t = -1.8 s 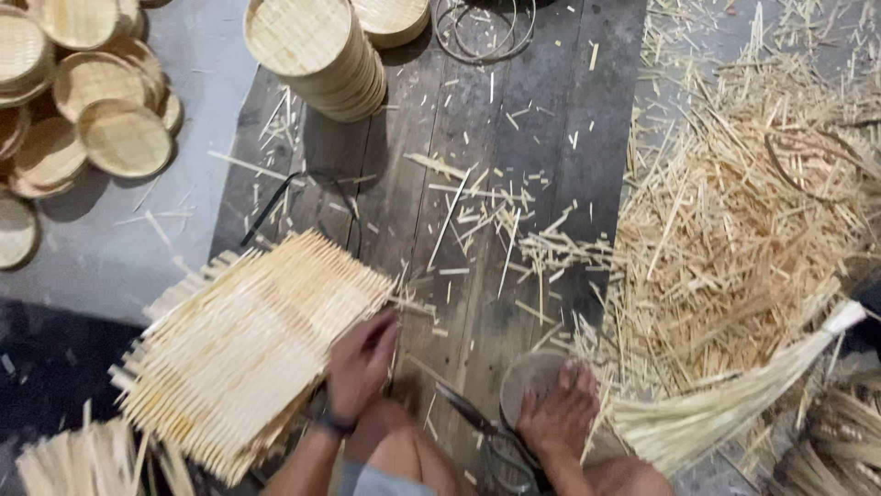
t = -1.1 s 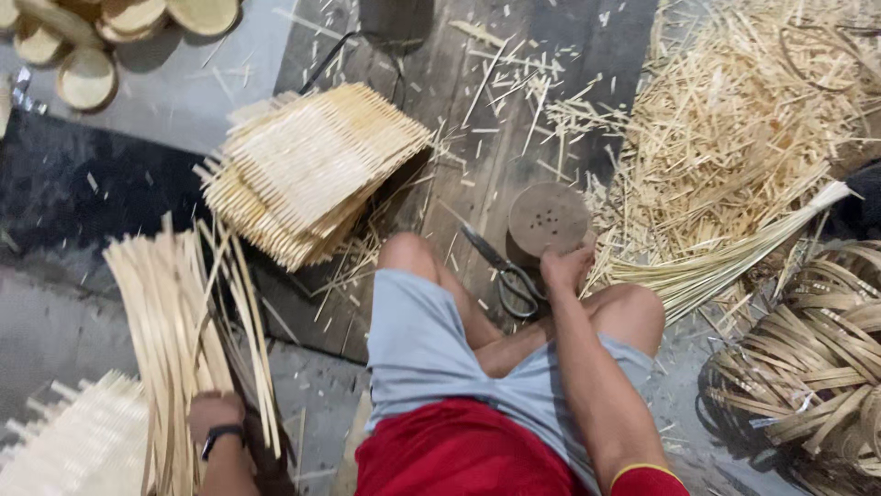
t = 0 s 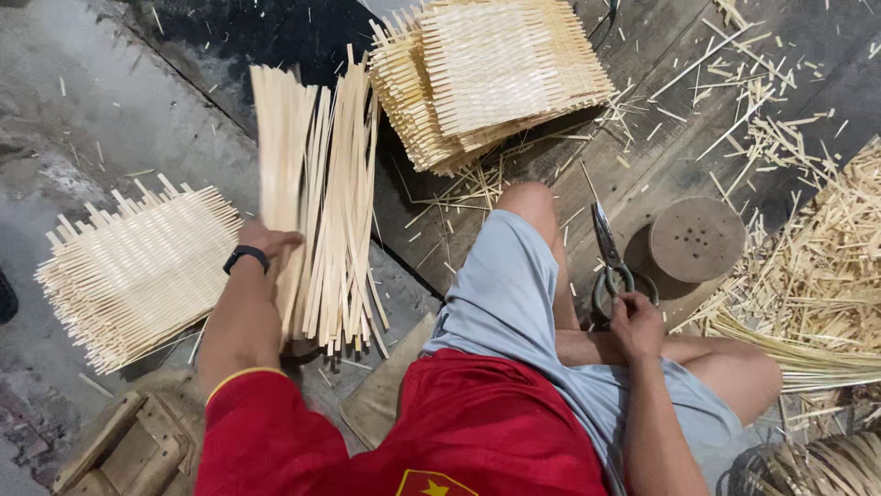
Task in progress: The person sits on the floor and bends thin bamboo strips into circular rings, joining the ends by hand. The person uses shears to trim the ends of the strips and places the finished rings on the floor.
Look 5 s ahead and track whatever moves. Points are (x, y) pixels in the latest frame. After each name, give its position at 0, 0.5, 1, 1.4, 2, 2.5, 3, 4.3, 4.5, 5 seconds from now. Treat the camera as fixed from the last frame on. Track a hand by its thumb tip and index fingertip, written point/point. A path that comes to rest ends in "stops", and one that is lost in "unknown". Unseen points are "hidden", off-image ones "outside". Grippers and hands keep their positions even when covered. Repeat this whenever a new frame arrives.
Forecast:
bundle of flat bamboo strips: (310, 207) (343, 195) stops
flat bamboo hoop strip: hidden hidden hidden (349, 252) (582, 305) (533, 271) (522, 289) (504, 276) (502, 283) (506, 314)
left hand: (328, 227)/(284, 210) (337, 186)/(326, 193) (329, 195)/(322, 196) (354, 219)/(343, 220) (490, 299)/(492, 290) (374, 192)/(391, 190) (505, 236)/(488, 242) (521, 269)/(510, 273) (513, 282)/(494, 290) (500, 290)/(470, 297)
right hand: (608, 275)/(613, 272) (603, 275)/(610, 274) (604, 273)/(608, 271) (605, 273)/(610, 272) (778, 278)/(755, 256) (740, 311)/(718, 303) (631, 237)/(619, 244) (530, 282)/(546, 266) (515, 292)/(520, 279) (521, 319)/(533, 307)

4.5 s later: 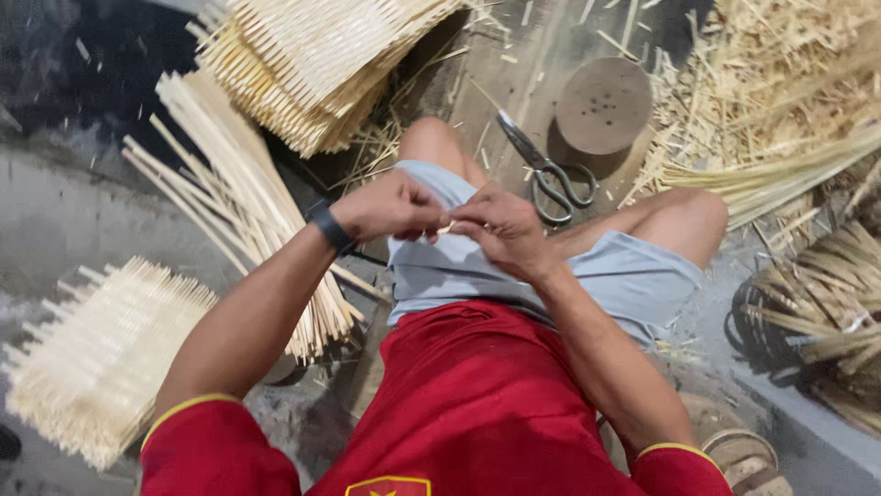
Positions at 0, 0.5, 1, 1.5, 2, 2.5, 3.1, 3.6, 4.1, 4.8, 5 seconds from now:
flat bamboo hoop strip: (440, 225) (451, 251) (502, 241) (479, 208) (457, 221) (533, 153) (580, 140) (589, 192) (545, 161) (581, 258) (505, 166)
thin bamboo binding strip: hidden hidden hidden hidden hidden (678, 163) (567, 195) (577, 205) (550, 171) (581, 199) (524, 192)
left hand: (449, 219)/(437, 234) (439, 231)/(415, 251) (462, 198)/(468, 215) (421, 178)/(431, 196) (405, 207)/(425, 219) (499, 175)/(510, 184) (532, 188)/(545, 180) (543, 211)/(543, 227) (533, 216)/(544, 210) (526, 258)/(522, 270) (485, 201)/(498, 198)
right hand: (456, 228)/(454, 213) (461, 250)/(467, 234) (529, 208)/(546, 217) (717, 211)/(724, 217) (717, 216)/(715, 216) (645, 209)/(651, 194) (582, 212)/(587, 206) (566, 192)/(569, 192) (561, 204)/(575, 187) (524, 198)/(507, 213) (512, 210)/(519, 200)

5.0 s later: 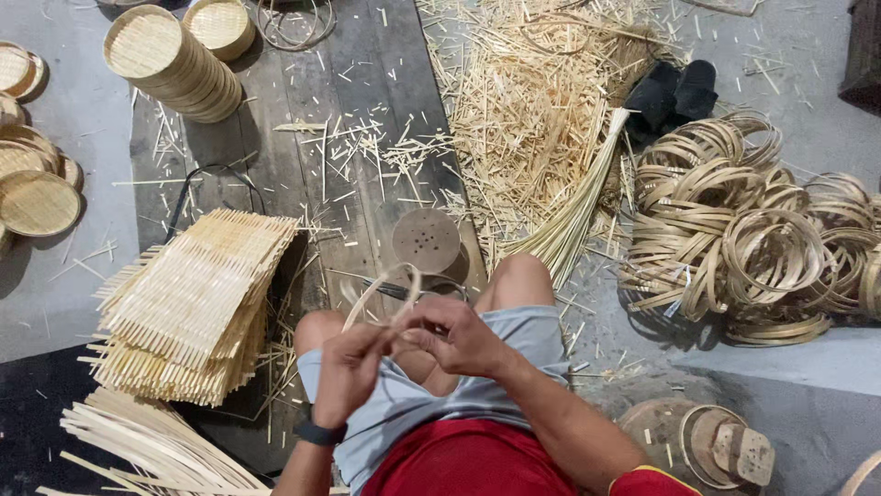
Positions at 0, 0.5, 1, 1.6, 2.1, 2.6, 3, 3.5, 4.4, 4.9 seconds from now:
flat bamboo hoop strip: (383, 306) (454, 316) (391, 296) (430, 306) (437, 270) (489, 311) (491, 329) (469, 351) (414, 333) (433, 369)
thin bamboo binding strip: (402, 317) (440, 290) (374, 321) (372, 324) (391, 294) (346, 286) (428, 371) (433, 334) (344, 341) (315, 297)
left hand: (387, 338)/(397, 330) (419, 360)/(433, 359) (402, 345)/(406, 338) (405, 348)/(413, 345) (419, 308)/(413, 290) (411, 309)/(423, 296) (355, 311)/(345, 288) (422, 322)/(426, 322) (433, 324)/(439, 319) (424, 313)/(428, 322)
right hand: (402, 335)/(403, 325) (408, 323)/(408, 318) (401, 346)/(400, 339) (387, 312)/(378, 318) (427, 299)/(418, 296) (422, 301)/(419, 299) (440, 316)/(432, 309) (425, 317)/(423, 301) (426, 322)/(423, 318) (433, 319)/(444, 317)

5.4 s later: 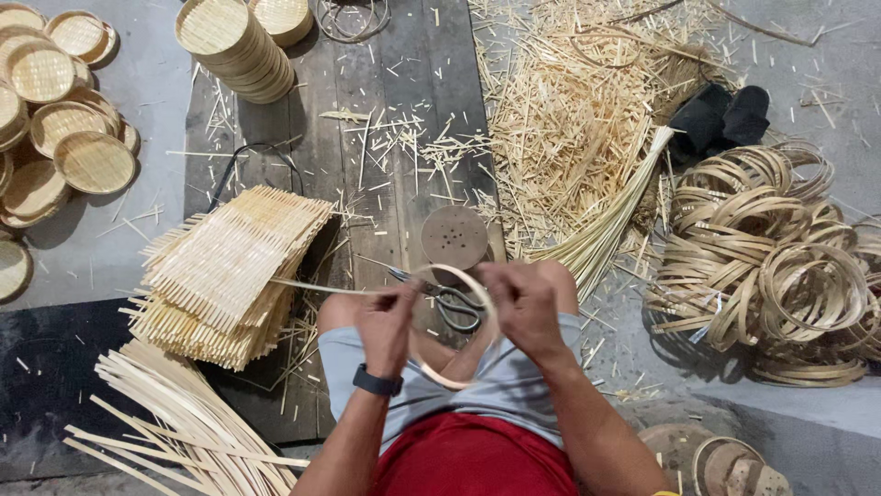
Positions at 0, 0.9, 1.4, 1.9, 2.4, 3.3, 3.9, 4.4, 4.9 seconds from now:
flat bamboo hoop strip: (449, 325) (424, 243) (355, 238) (463, 389) (459, 397) (320, 73) stops
thin bamboo binding strip: (337, 289) (460, 321) (447, 334) (435, 346) (427, 355) (430, 289) (505, 253) (461, 291) (416, 330)
flat bamboo hoop strip: hidden hidden hidden hidden hidden (261, 495) (406, 325) (382, 364) (377, 367)
left hand: (415, 285)/(416, 298) (427, 290)/(427, 269) (410, 269)/(410, 253) (423, 317)/(437, 330) (422, 294)/(443, 343) (194, 442)/(196, 447) (361, 377)/(358, 372) (226, 397)/(220, 393) (341, 338)/(337, 358)
right hand: (473, 294)/(471, 287) (459, 339)/(478, 350) (464, 328)/(468, 348) (443, 333)/(444, 322) (445, 345)/(446, 336) (411, 294)/(407, 295) (475, 241)/(468, 232) (500, 234)/(474, 249) (383, 300)/(413, 310)

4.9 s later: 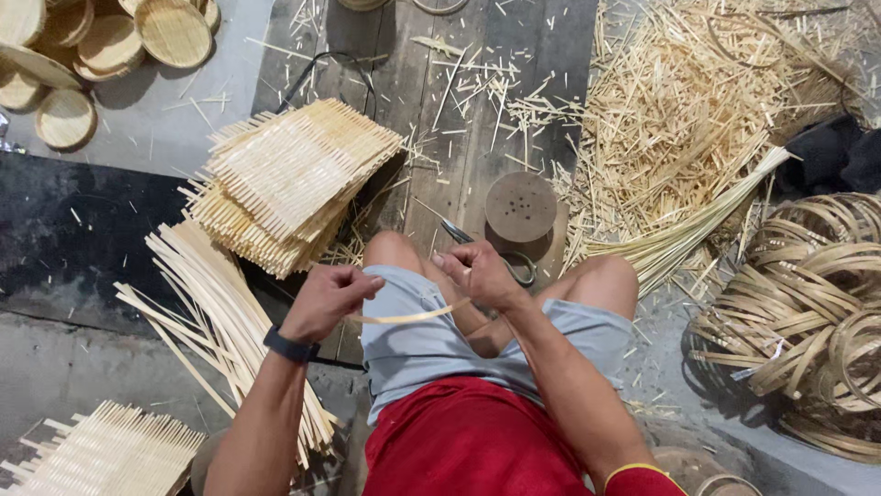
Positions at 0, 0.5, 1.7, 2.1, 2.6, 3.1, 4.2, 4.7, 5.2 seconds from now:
thin bamboo binding strip: (454, 292) (432, 333) (438, 337) (511, 242) (479, 258) (469, 258) (473, 257) (522, 269) (350, 287)
flat bamboo hoop strip: (406, 317) (398, 302) (412, 314) (430, 237) (467, 216) (468, 209) (458, 248) (532, 314) (473, 261)
left hand: (377, 279)/(368, 297) (372, 272)/(384, 277) (418, 317)/(406, 333) (382, 240)/(396, 250) (419, 237)/(436, 245) (446, 258)/(457, 252) (470, 294)/(472, 288) (502, 334)/(511, 339) (469, 298)/(480, 286)
right hand: (429, 254)/(456, 272) (429, 295)/(412, 283) (424, 318)/(419, 309) (478, 285)/(501, 238) (485, 262)/(482, 254) (488, 262)/(491, 261) (493, 274)/(497, 257) (507, 272)/(494, 284) (480, 304)/(478, 293)

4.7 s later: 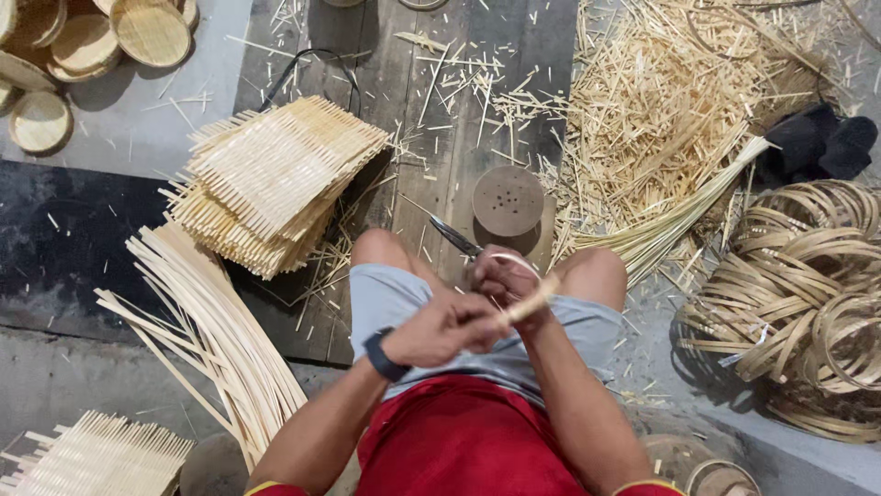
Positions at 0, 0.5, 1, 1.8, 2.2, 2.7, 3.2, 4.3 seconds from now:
thin bamboo binding strip: (512, 262) (340, 284) (497, 314) (490, 299) (509, 339) (592, 265) (444, 336) (498, 246)
flat bamboo hoop strip: (523, 306) (463, 256) (532, 319) (536, 293) (484, 221) (552, 254) (466, 287) (459, 254)
left hand: (493, 327)/(503, 332) (459, 292)/(470, 280) (494, 329)/(504, 324) (492, 315)/(497, 317) (467, 276)/(478, 246) (483, 262)/(482, 247) (468, 261)/(475, 255) (476, 215)/(478, 237)
right hand: (497, 265)/(484, 278) (470, 297)/(469, 287) (470, 274)/(459, 287) (475, 251)/(462, 265) (479, 287)/(478, 278) (477, 259)/(474, 257) (485, 272)/(485, 267) (607, 268)/(598, 265)

